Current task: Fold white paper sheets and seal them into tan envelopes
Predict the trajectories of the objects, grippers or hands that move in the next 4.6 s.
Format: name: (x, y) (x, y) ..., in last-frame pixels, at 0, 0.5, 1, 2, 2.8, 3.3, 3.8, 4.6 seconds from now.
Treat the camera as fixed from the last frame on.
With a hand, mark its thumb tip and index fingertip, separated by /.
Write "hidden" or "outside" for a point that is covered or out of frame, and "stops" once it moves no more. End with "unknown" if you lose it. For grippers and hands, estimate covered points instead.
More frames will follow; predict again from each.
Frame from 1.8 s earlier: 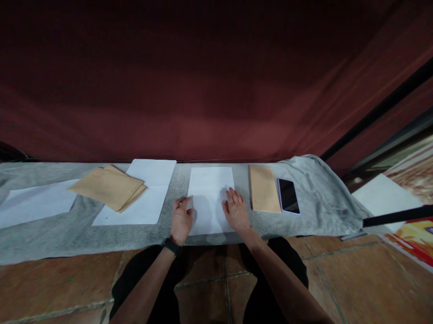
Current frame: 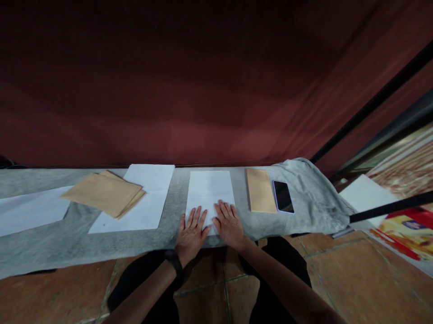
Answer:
left hand: (208, 229)/(207, 214) (192, 238)/(203, 224) (190, 234)/(196, 233) (187, 209)/(185, 215) (188, 209)/(184, 197) (189, 209)/(189, 200) (209, 206)/(210, 193) (206, 204)/(202, 191)
right hand: (215, 220)/(215, 207) (229, 234)/(228, 217) (240, 231)/(231, 221) (231, 201)/(230, 201) (232, 204)/(233, 193) (228, 202)/(227, 193) (212, 203)/(212, 194) (226, 200)/(231, 189)

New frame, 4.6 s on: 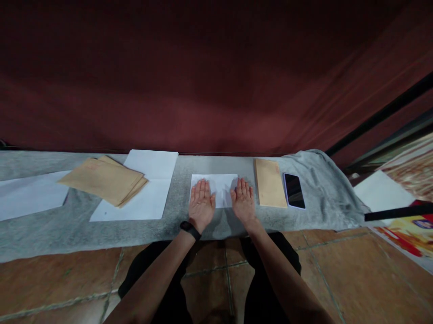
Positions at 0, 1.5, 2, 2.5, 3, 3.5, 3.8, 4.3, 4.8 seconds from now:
left hand: (212, 195)/(208, 181) (214, 200)/(215, 186) (215, 206)/(213, 191) (217, 206)/(220, 191) (217, 194)/(217, 181) (207, 186)/(199, 174) (227, 207)/(228, 195) (221, 200)/(222, 188) (212, 188)/(210, 176)
right hand: (233, 192)/(238, 180) (216, 197)/(216, 185) (226, 199)/(226, 186) (229, 196)/(229, 183) (222, 197)/(224, 185) (233, 188)/(238, 178) (217, 192)/(212, 186) (220, 186)/(219, 177) (223, 186)/(225, 176)

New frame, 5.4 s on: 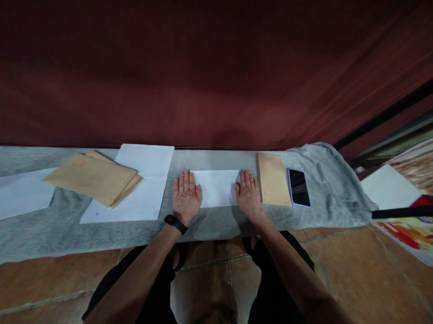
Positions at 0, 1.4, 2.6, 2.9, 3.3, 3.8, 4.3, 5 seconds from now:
white paper sheet: (216, 188) (216, 188) (216, 188) (215, 188) (238, 163) (216, 190) stops
left hand: (199, 188)/(193, 175) (218, 191)/(221, 177) (200, 188)/(190, 175) (196, 187)/(184, 171) (204, 177)/(205, 172) (198, 193)/(190, 170) (212, 195)/(208, 179) (209, 199)/(201, 184)
right hand: (236, 185)/(241, 174) (217, 183)/(216, 174) (229, 190)/(234, 175) (203, 216)/(210, 191) (248, 177)/(236, 168) (242, 188)/(245, 181) (233, 189)/(231, 177) (225, 198)/(230, 183)

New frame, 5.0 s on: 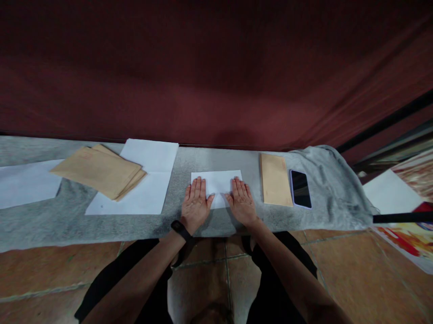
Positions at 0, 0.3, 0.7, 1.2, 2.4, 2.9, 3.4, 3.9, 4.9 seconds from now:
left hand: (211, 196)/(204, 181) (215, 190)/(211, 175) (215, 189)/(213, 176) (215, 190)/(208, 174) (218, 200)/(217, 185) (203, 195)/(199, 180) (220, 192)/(220, 179) (214, 187)/(209, 174) (215, 197)/(213, 180)
right hand: (227, 196)/(233, 181) (229, 186)/(231, 175) (220, 184)/(221, 173) (241, 180)/(243, 173) (224, 199)/(227, 183) (235, 197)/(239, 183) (220, 186)/(219, 177) (221, 186)/(225, 174) (226, 195)/(228, 180)

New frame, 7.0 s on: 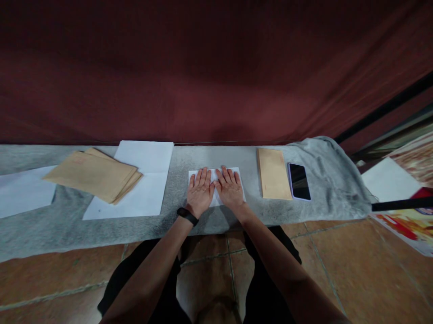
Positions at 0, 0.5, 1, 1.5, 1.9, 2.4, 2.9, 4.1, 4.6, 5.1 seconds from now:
white paper sheet: (214, 186) (214, 186) (214, 186) (214, 186) (214, 186) (214, 186) (214, 186) (214, 186) (215, 187) (210, 178)
left hand: (211, 185)/(210, 172) (206, 184)/(199, 172) (200, 187)/(190, 173) (215, 202)/(210, 186) (209, 201)/(202, 185) (205, 197)/(198, 181) (213, 194)/(212, 180) (199, 185)/(192, 173) (200, 182)/(196, 175) (198, 177)/(197, 174)
right hand: (215, 182)/(217, 171) (224, 182)/(230, 169) (235, 184)/(242, 171) (226, 199)/(228, 183) (233, 197)/(237, 181) (232, 194)/(236, 178) (219, 190)/(218, 178) (235, 180)/(241, 169) (241, 181)/(242, 174) (215, 202)/(213, 179)

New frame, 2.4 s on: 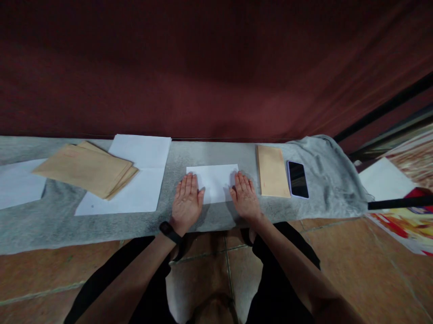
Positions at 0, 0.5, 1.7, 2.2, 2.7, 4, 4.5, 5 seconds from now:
white paper sheet: (213, 184) (213, 184) (213, 184) (213, 184) (208, 175) (213, 180) stops
left hand: (203, 194)/(196, 177) (211, 191)/(210, 177) (196, 182)/(190, 170) (198, 179)/(194, 171) (196, 173)/(195, 170) unknown
right hand: (231, 191)/(234, 175) (217, 187)/(216, 175) (234, 177)/(239, 167) (239, 178)/(240, 172) (213, 198)/(211, 176) (230, 191)/(232, 194) (241, 193)/(246, 202) (214, 191)/(213, 177)

